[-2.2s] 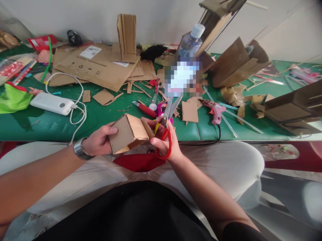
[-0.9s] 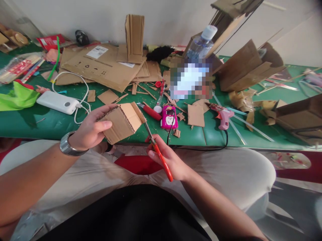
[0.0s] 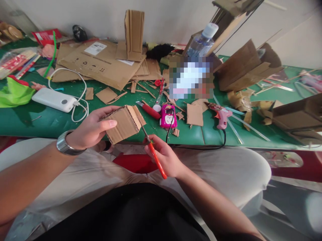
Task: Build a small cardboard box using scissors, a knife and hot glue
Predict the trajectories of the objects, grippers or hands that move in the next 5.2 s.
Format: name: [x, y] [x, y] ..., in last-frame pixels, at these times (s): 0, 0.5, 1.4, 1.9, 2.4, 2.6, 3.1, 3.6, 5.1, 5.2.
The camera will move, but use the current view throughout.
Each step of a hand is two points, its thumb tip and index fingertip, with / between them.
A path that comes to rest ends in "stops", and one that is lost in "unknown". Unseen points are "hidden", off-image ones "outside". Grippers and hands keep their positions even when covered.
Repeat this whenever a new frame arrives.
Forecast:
small open cardboard box: [121, 125] [119, 124] [121, 126] [123, 131] [123, 130] [125, 136] [121, 135] [119, 134] [135, 131] [136, 129]
square cardboard panel: [134, 117] [133, 117] [135, 119] [137, 124] [137, 123] [140, 130] [137, 129] [133, 134] [140, 122] [140, 118]
red and yellow scissors: [150, 144] [149, 144] [150, 143] [152, 144] [151, 144] [151, 143] [154, 139] hidden [132, 115] [132, 115]
left hand: [119, 121]/[124, 110] [119, 120]/[123, 110] [118, 122]/[126, 113] [124, 127]/[129, 118] [122, 125]/[128, 118] [124, 132]/[132, 120] [121, 132]/[130, 117] [117, 148]/[126, 112] [130, 136]/[142, 129] [134, 139]/[142, 124]
right hand: [140, 148]/[145, 148] [139, 150]/[144, 149] [138, 146]/[147, 149] [138, 145]/[149, 148] [137, 143]/[148, 147] [135, 145]/[142, 144] [138, 141]/[147, 139] [141, 137]/[138, 129] [141, 139]/[148, 128] [142, 136]/[150, 126]

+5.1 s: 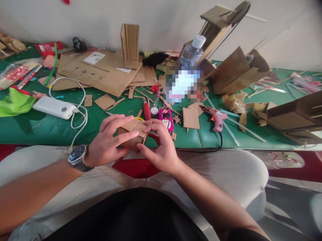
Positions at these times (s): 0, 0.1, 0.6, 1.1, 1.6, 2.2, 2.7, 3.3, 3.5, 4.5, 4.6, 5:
small open cardboard box: [132, 136] [133, 134] [128, 137] [130, 143] [127, 142] [126, 143] [127, 142] [127, 138] [124, 136] [122, 138] [123, 136] [129, 128]
square cardboard panel: [137, 127] [137, 124] [133, 133] [136, 143] [132, 143] [135, 144] [138, 144] [135, 137] [129, 131] [116, 113] [120, 115] [125, 118]
pink hot glue gun: [218, 118] [218, 118] [218, 118] [218, 118] [218, 118] [218, 118] [218, 118] [219, 117] [228, 112] [195, 117] [191, 119] [184, 123]
left hand: [128, 141]/[138, 134] [131, 144]/[139, 129] [134, 148]/[133, 131] [132, 162]/[130, 125] [133, 162]/[133, 124] [136, 157]/[136, 127] [135, 157]/[136, 127] [130, 148]/[127, 121] [124, 139]/[122, 116] [103, 116]/[118, 105] [115, 125]/[116, 104] [127, 130]/[116, 105]
right hand: [138, 144]/[145, 133] [139, 141]/[146, 131] [130, 152]/[134, 143] [132, 163]/[137, 143] [131, 162]/[133, 132] [133, 156]/[131, 132] [131, 160]/[131, 133] [214, 123]/[220, 126] [217, 113]/[224, 117] [186, 139]/[179, 133] [182, 139]/[175, 134] [173, 141]/[165, 127]

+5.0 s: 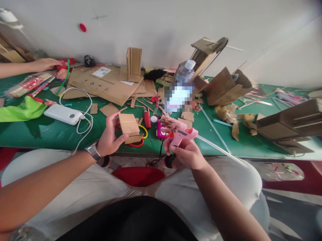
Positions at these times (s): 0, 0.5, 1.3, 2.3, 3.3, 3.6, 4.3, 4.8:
small open cardboard box: [131, 134] [131, 133] [121, 142] [137, 143] [136, 142] [137, 143] [136, 139] [136, 138]
square cardboard panel: [129, 124] [110, 113] stops
pink hot glue gun: [180, 131] [178, 131] [178, 129] [175, 131] [167, 144] [171, 144] [187, 136] [200, 130]
left hand: [129, 136]/[121, 113] [109, 114]/[96, 102] [118, 155]/[129, 125] [136, 150]/[140, 129] [139, 157]/[139, 128] [140, 158]/[141, 130] [139, 151]/[136, 127] [138, 149]/[135, 125]
right hand: [170, 146]/[163, 133] [169, 145]/[163, 137] [167, 142]/[163, 135] [170, 138]/[165, 138] [163, 148]/[157, 151] [165, 151]/[157, 150] unknown

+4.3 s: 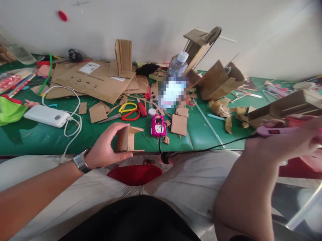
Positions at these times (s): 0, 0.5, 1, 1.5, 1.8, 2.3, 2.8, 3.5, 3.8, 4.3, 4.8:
small open cardboard box: [129, 139] [128, 138] [129, 138] [132, 139] [134, 138] [135, 143] [130, 133] [127, 129] [125, 127] stops
pink hot glue gun: [181, 134] [194, 126] [196, 125] [195, 128] [188, 136] [163, 143] [204, 130] [193, 135] [199, 134] [202, 131] [198, 131]
left hand: [132, 151]/[129, 126] [132, 149]/[127, 124] [133, 149]/[127, 124] [133, 148]/[128, 126] [136, 150]/[130, 126] [136, 155]/[132, 128] [130, 142]/[123, 123] [156, 132]/[154, 119] [143, 116]/[141, 120] [111, 92]/[107, 97] [102, 92]/[101, 95]

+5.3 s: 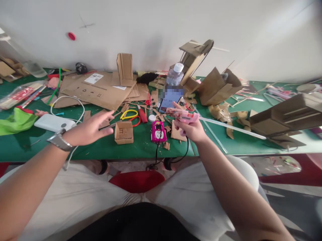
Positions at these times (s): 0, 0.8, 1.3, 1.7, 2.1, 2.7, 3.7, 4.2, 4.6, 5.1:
small open cardboard box: [124, 132] [130, 138] [132, 146] stops
pink hot glue gun: [185, 117] [165, 139] [162, 140] stops
left hand: [115, 129]/[115, 111] [132, 153]/[132, 125] [136, 166]/[137, 129] [136, 165]/[136, 129] [134, 163]/[136, 130] [134, 162]/[136, 130] [134, 160]/[137, 130] stops
right hand: [172, 122]/[170, 109] [156, 144]/[147, 138] [152, 146]/[151, 145] [151, 147]/[151, 146] [152, 146]/[150, 142] [151, 147]/[147, 144] [150, 147]/[148, 146] [149, 147]/[149, 146] [149, 147]/[148, 146] [149, 147]/[152, 150]

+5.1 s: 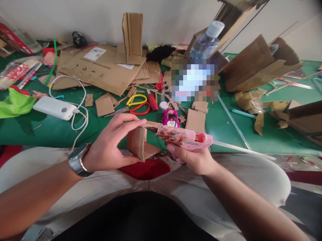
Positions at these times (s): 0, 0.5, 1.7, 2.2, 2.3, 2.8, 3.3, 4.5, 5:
right hand: [165, 146]/[167, 147] [166, 146]/[164, 145] [168, 145]/[161, 140] [168, 144]/[159, 136] [168, 144]/[159, 135] [167, 143]/[158, 132] [167, 142]/[160, 135] [174, 144]/[161, 135] [169, 144]/[161, 136]

